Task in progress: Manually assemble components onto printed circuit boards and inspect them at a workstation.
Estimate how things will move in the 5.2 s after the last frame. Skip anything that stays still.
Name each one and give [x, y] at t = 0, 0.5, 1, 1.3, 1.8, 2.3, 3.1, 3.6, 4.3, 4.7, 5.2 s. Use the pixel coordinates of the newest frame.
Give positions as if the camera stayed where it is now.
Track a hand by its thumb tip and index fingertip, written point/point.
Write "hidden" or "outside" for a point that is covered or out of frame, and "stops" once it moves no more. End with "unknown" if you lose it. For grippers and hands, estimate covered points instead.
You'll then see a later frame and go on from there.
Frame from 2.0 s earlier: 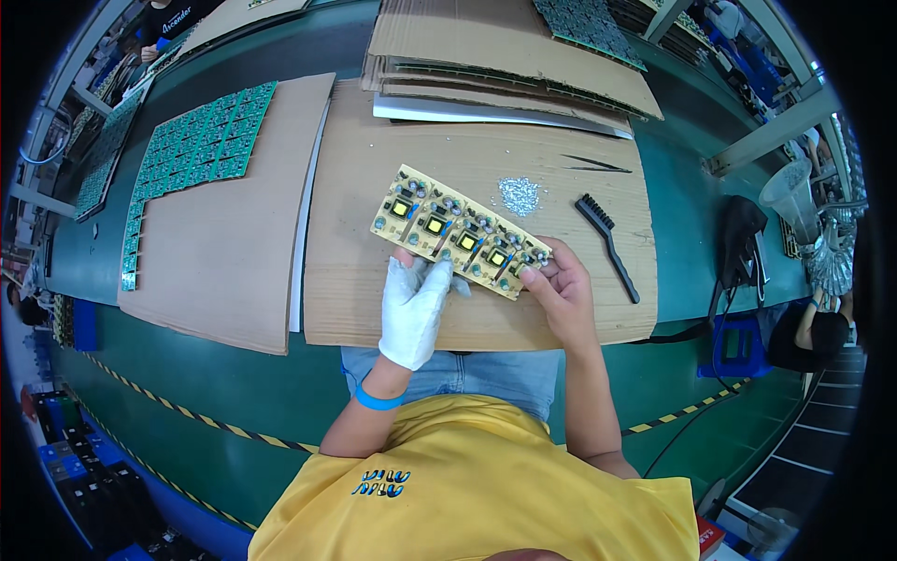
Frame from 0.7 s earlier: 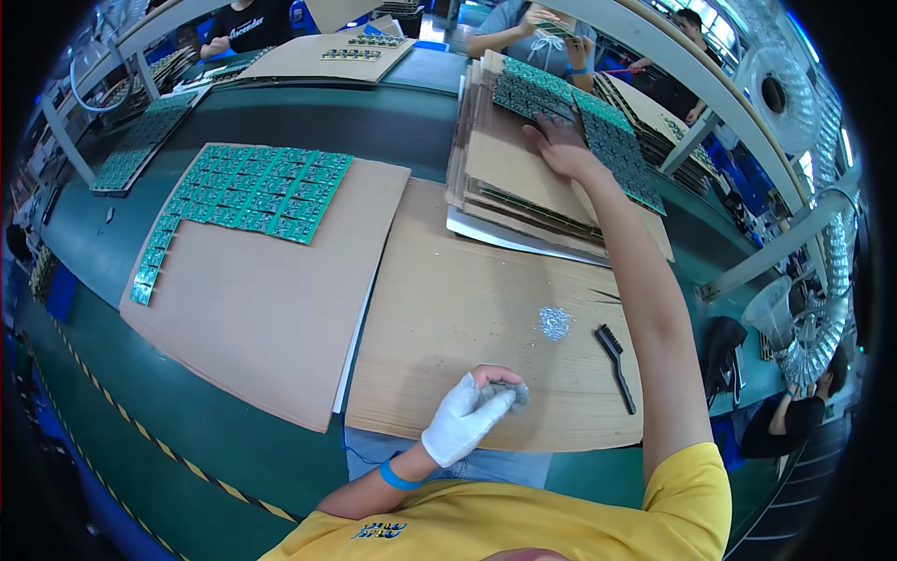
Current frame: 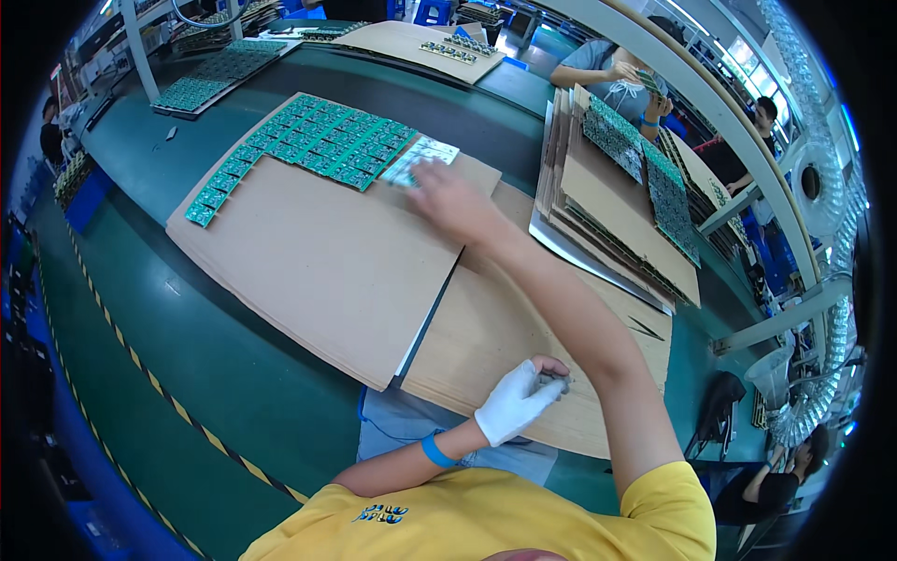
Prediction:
green and yellow circuit board panel: [418, 164] [658, 333] [557, 374] [555, 378] [552, 380] [556, 379] [549, 380] [547, 384] [563, 361] [565, 359] [583, 334]
black cleaning brush: [640, 383] [640, 383] [641, 381] [627, 376] [599, 383] [576, 400] [638, 384] stops
left hand: [559, 385]/[564, 372] [561, 391]/[557, 346] [562, 414]/[546, 332] [563, 415]/[550, 335] [562, 413]/[553, 349] [561, 416]/[556, 352] [549, 424]/[545, 344] [545, 425]/[541, 348] [542, 374]/[551, 355] [540, 373]/[548, 352] [542, 381]/[551, 361]
right hand: [413, 193]/[421, 162] [690, 354]/[671, 341] [631, 386]/[648, 378] [628, 390]/[633, 378] [590, 386]/[592, 384] [599, 399]/[599, 396] [596, 402]/[619, 371] [576, 413]/[606, 369] [594, 396]/[586, 389] [600, 393]/[599, 377] [624, 354]/[618, 342]

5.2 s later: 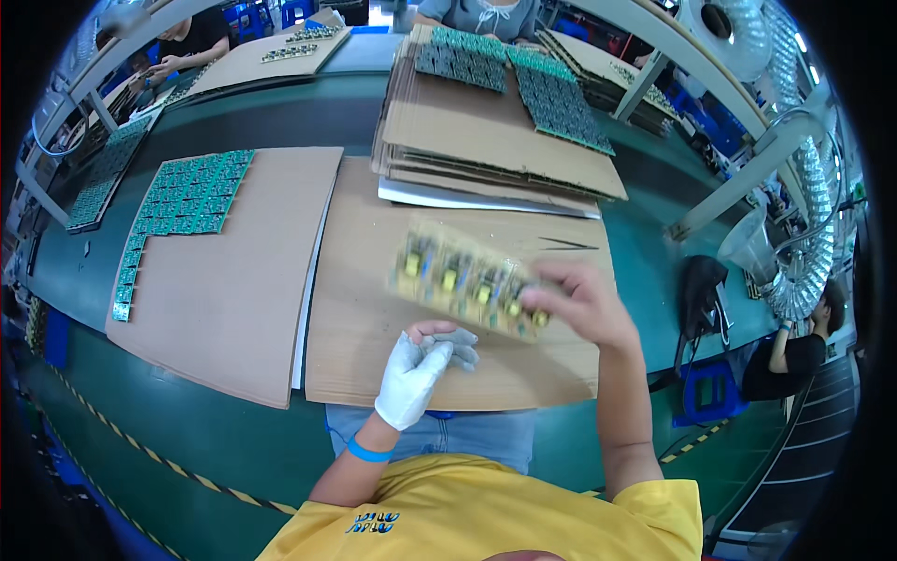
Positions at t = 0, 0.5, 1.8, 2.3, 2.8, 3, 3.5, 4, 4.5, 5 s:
green and yellow circuit board panel: [469, 283] [458, 102] [461, 87] stops
green and yellow circuit board panel: [230, 191] [230, 191] [230, 191] [224, 187] [459, 330] [462, 341] [465, 346] [466, 350] [468, 348] [460, 348]
black cleaning brush: [582, 310] [582, 310] [582, 310] [582, 310] [582, 310] [582, 310] [522, 341] [480, 363] [543, 340] [585, 306]
left hand: [447, 348]/[452, 323] [453, 348]/[462, 327] [465, 344]/[482, 327] [460, 320]/[479, 305] [389, 336]/[445, 294] [427, 342]/[447, 298] [484, 387]/[447, 312] [484, 383]/[449, 323] [487, 384]/[446, 321] [474, 396]/[432, 316]
right hand: [524, 291]/[518, 278] [475, 119]/[484, 101] [215, 501]/[204, 488] [223, 218]/[225, 185] [559, 320]/[519, 299] [545, 347]/[541, 324] [530, 342]/[525, 325] [548, 331]/[544, 318] [513, 366]/[506, 359] [582, 319]/[583, 301]

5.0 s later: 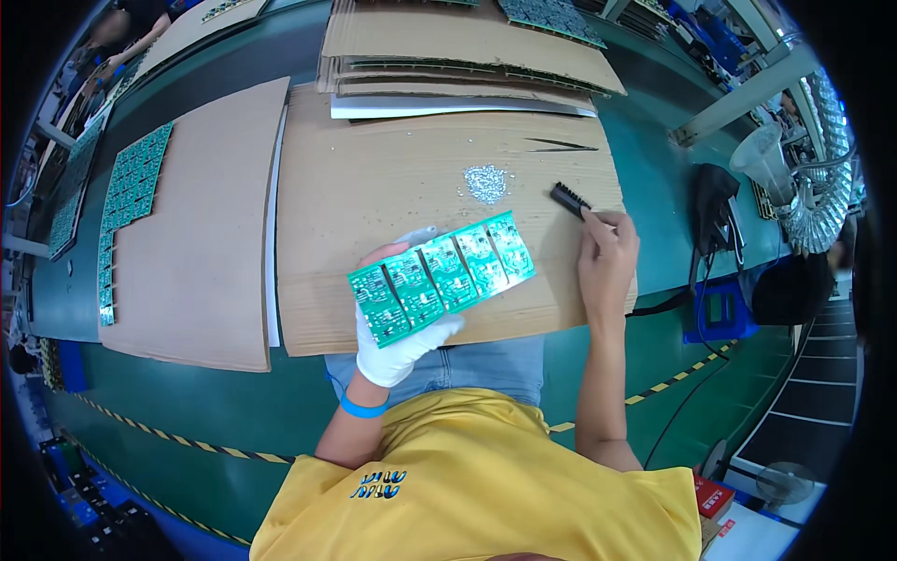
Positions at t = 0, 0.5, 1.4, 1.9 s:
green and yellow circuit board panel: [443, 278] [441, 276] [456, 246] [400, 192]
left hand: [466, 332]/[407, 243] [460, 334]/[397, 244] [418, 277]/[416, 243] [364, 155]/[387, 148]
right hand: [586, 232]/[585, 211] [497, 295]/[516, 224] [520, 259]/[519, 241] [571, 173]/[575, 164]

